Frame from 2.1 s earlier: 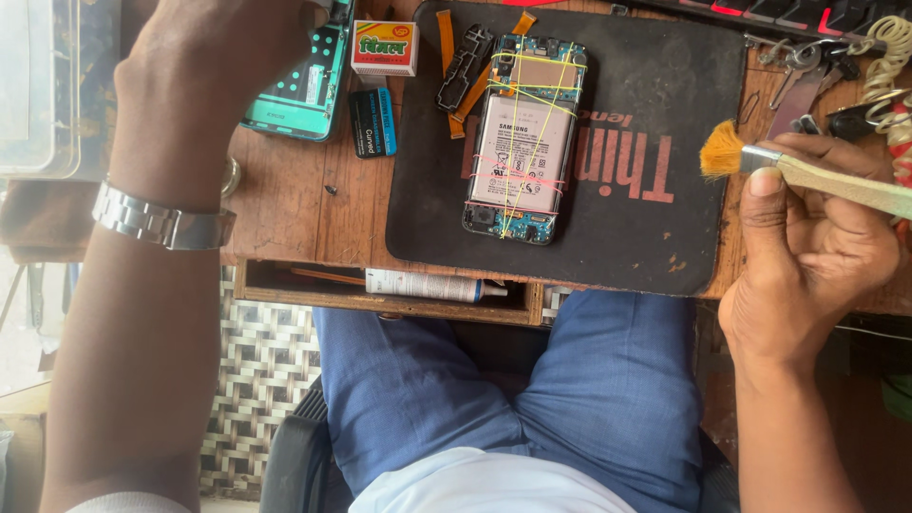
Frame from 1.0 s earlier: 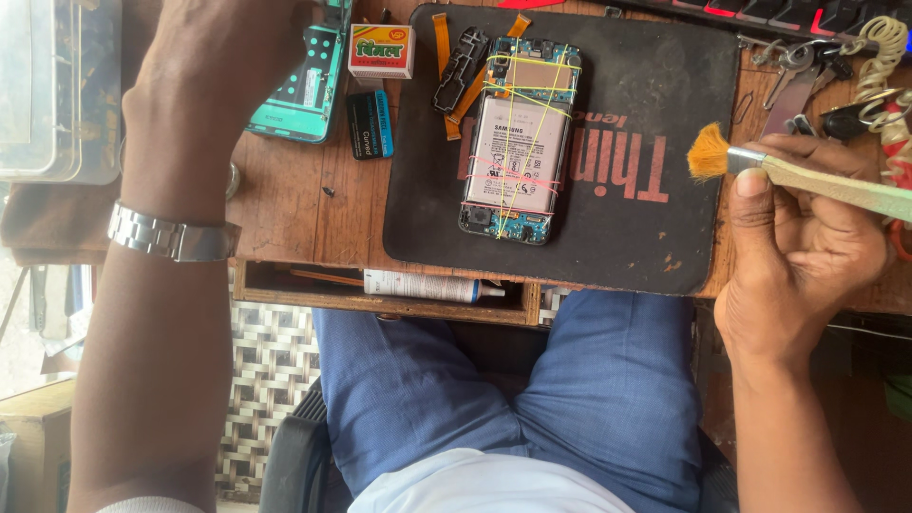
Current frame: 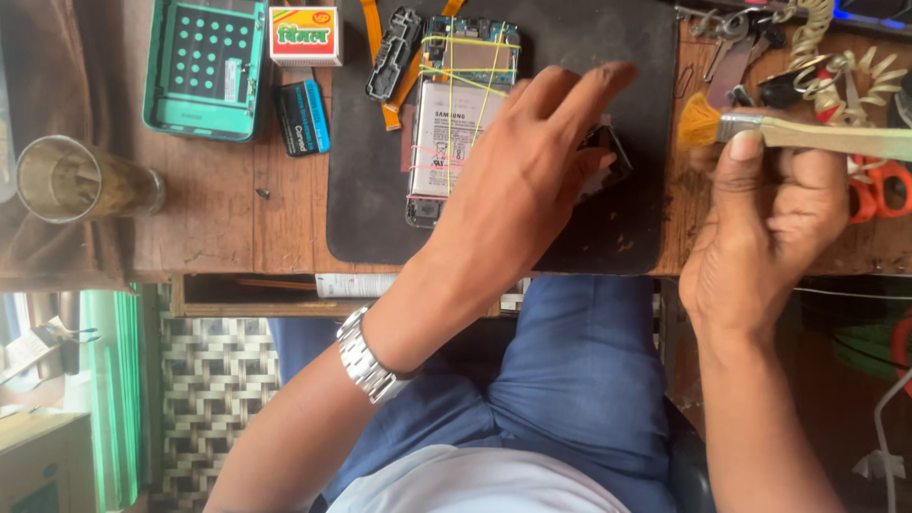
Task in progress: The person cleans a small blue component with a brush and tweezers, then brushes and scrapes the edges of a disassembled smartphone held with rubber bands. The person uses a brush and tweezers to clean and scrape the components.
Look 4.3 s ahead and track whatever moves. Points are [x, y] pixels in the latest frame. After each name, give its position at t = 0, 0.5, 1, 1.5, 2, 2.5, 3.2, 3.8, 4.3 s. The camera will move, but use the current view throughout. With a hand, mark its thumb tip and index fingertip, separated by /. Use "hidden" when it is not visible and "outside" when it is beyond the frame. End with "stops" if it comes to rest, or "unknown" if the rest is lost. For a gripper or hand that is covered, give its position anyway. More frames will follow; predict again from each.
small brush with pale green handle: [791, 134] [611, 159] [670, 112] [669, 140] [608, 171] [654, 127] [651, 201] [617, 157] [622, 197]
small dark plastic phone component: [606, 157] [579, 168] [587, 164] [587, 167] [580, 153] [586, 160] [591, 169] [575, 169] [583, 164]
left hand: [599, 155]/[616, 68] [589, 266]/[564, 188] [585, 264]/[562, 186] [586, 263]/[563, 188] [584, 264]/[563, 190] [579, 265]/[563, 186] [576, 261]/[555, 189] [567, 291]/[570, 219] [576, 285]/[567, 221]
right hand: [742, 137]/[746, 132] [614, 133]/[604, 142] [632, 97]/[606, 108] [662, 138]/[637, 138] [618, 160]/[597, 157] [662, 152]/[643, 142] [635, 184]/[629, 182] [584, 175]/[574, 163] [593, 193]/[566, 185]

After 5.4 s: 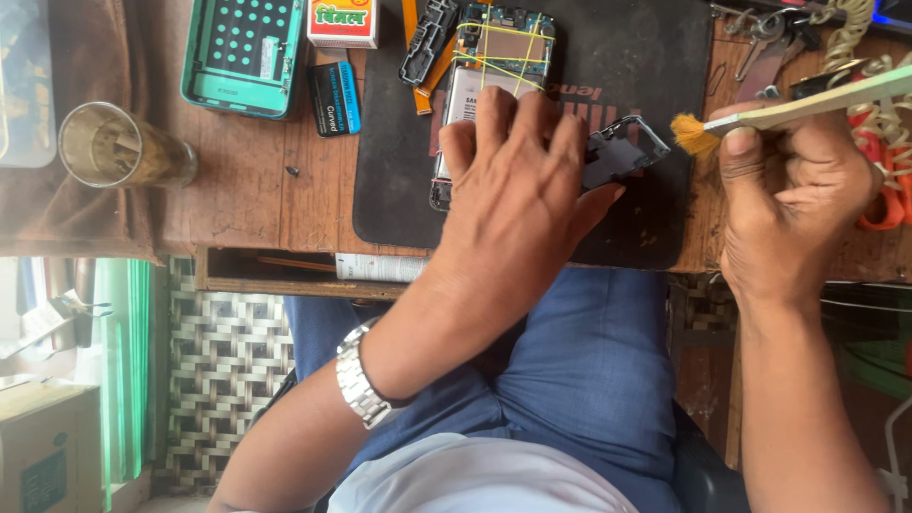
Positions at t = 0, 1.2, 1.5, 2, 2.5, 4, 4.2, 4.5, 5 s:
small brush with pale green handle: [791, 111] [766, 113] [768, 112] [759, 110] [755, 108] [754, 109] [755, 110] [792, 105] [684, 78]
opened smartphone wrapped in rubber bands: [492, 88] [492, 88] [492, 88] [492, 88] [492, 88] [492, 88] [492, 88] [492, 88] [489, 113]
small dark plastic phone component: [621, 151] [410, 42] stops
teal phone back cover: [244, 34] [244, 34] [244, 34] [246, 26] [183, 6] [244, 23] stops
left hand: [611, 185]/[575, 131] [152, 23]/outside [216, 7]/outside outside outside/[58, 8] outside outside [456, 168]/[387, 96] [519, 210]/[427, 103]
right hand: [723, 122]/[722, 129] [719, 126]/[719, 126] [721, 126]/[722, 132] [717, 122]/[719, 127] [717, 121]/[720, 119] [712, 121]/[709, 130] [726, 125]/[725, 129] [778, 124]/[762, 122] [699, 112]/[713, 75]

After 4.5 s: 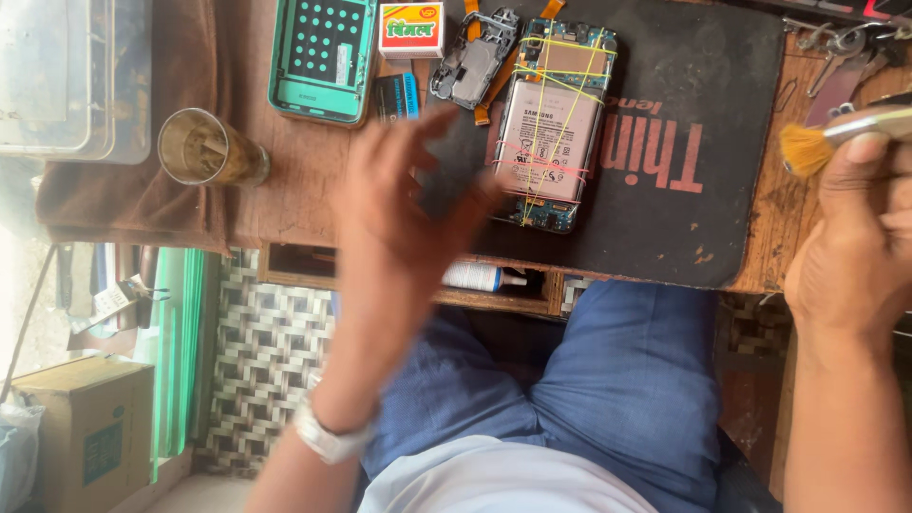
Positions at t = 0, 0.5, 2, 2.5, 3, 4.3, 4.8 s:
small brush with pale green handle: [872, 125] [756, 97] stops
opened smartphone wrapped in rubber bands: [553, 125] [554, 129] [562, 133] [561, 133] [548, 107] [558, 139] [556, 146]
left hand: [512, 180]/[452, 109] [571, 222]/[489, 117] [520, 200]/[500, 158] [522, 200]/[496, 152] [515, 190]/[469, 121] [538, 168]/[527, 130] [536, 173]/[526, 138]
right hand: [855, 144]/[836, 141] [767, 130]/[785, 93] [557, 255]/[582, 187] [557, 255]/[584, 191] [613, 176]/[643, 84] outside [745, 158]/[799, 101]

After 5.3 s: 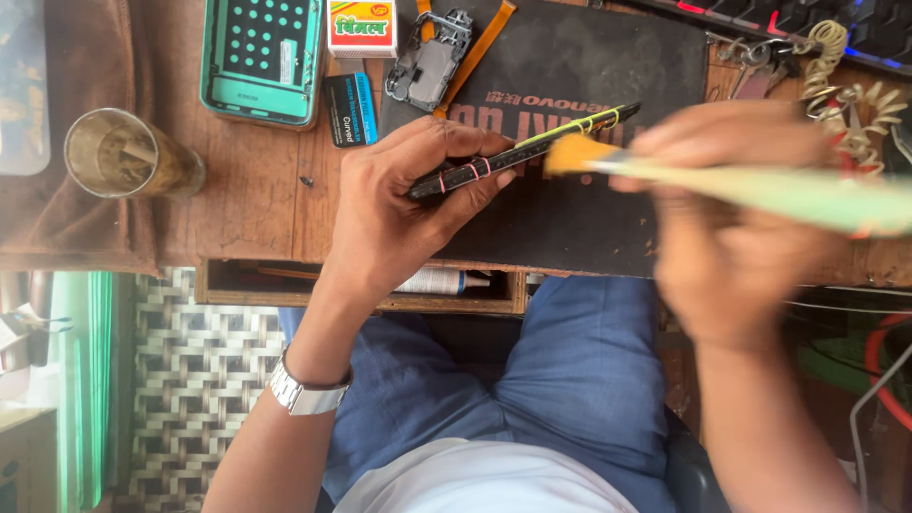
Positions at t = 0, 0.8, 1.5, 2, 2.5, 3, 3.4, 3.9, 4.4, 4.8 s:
small brush with pale green handle: [712, 182] [719, 153] [576, 236] [662, 214] [820, 108] [674, 120] stops
black curved tweezers: [782, 159] [782, 159] [782, 159] [782, 159] [784, 160] [784, 161] [740, 169] [673, 181] [697, 178] [718, 175]
left hand: [502, 179]/[494, 143] [500, 171]/[483, 143] [491, 181]/[483, 148] [498, 177]/[483, 148] [502, 173]/[483, 148] [497, 176]/[472, 154] [501, 174]/[481, 150] stops
right hand: [665, 172]/[687, 172] [684, 108]/[686, 119] [556, 205]/[562, 198] [602, 180]/[618, 173] [812, 129]/[842, 95] [795, 158]/[818, 149] [812, 154]/[822, 146] [670, 196]/[709, 157] [750, 204]/[747, 158] [652, 155]/[660, 128]

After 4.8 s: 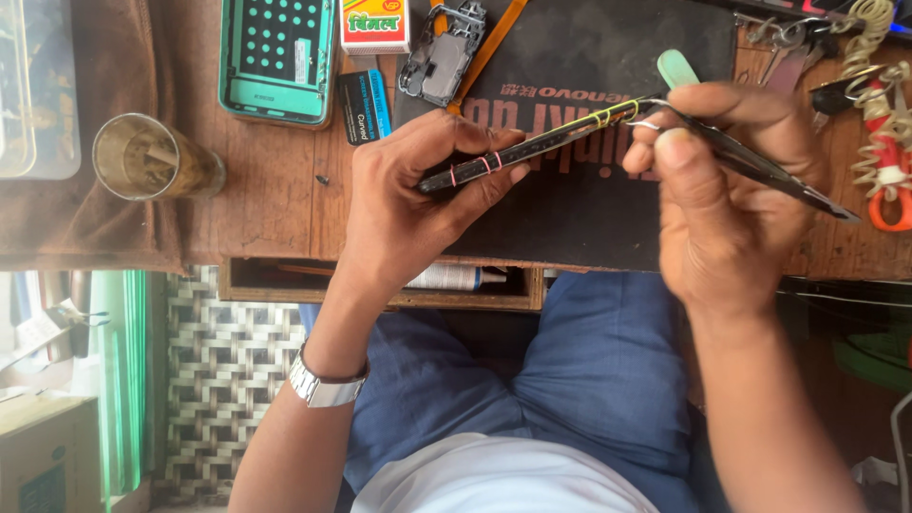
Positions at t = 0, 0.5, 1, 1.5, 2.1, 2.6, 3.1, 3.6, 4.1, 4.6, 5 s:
black curved tweezers: [748, 164] [703, 154] [692, 167] [685, 166] [687, 168] [687, 168] [687, 170] [682, 170] stops
right hand: [676, 143]/[684, 115] [646, 165]/[661, 137] [636, 156]/[639, 153] [628, 154]/[628, 154] stops

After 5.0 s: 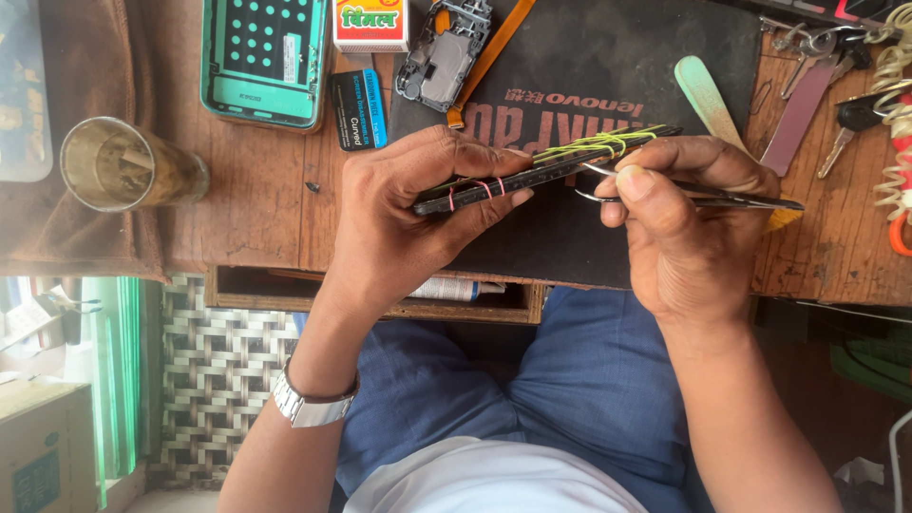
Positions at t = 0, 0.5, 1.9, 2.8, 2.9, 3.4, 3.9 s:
black curved tweezers: [697, 192] [747, 197] [729, 197] [727, 194] [730, 193] [729, 198] [727, 202]
right hand: [637, 175]/[640, 175] [691, 177]/[701, 174] [661, 182]/[660, 179] [660, 178]/[664, 176] [659, 179]/[661, 178] [661, 184]/[666, 181] [652, 184]/[658, 185]

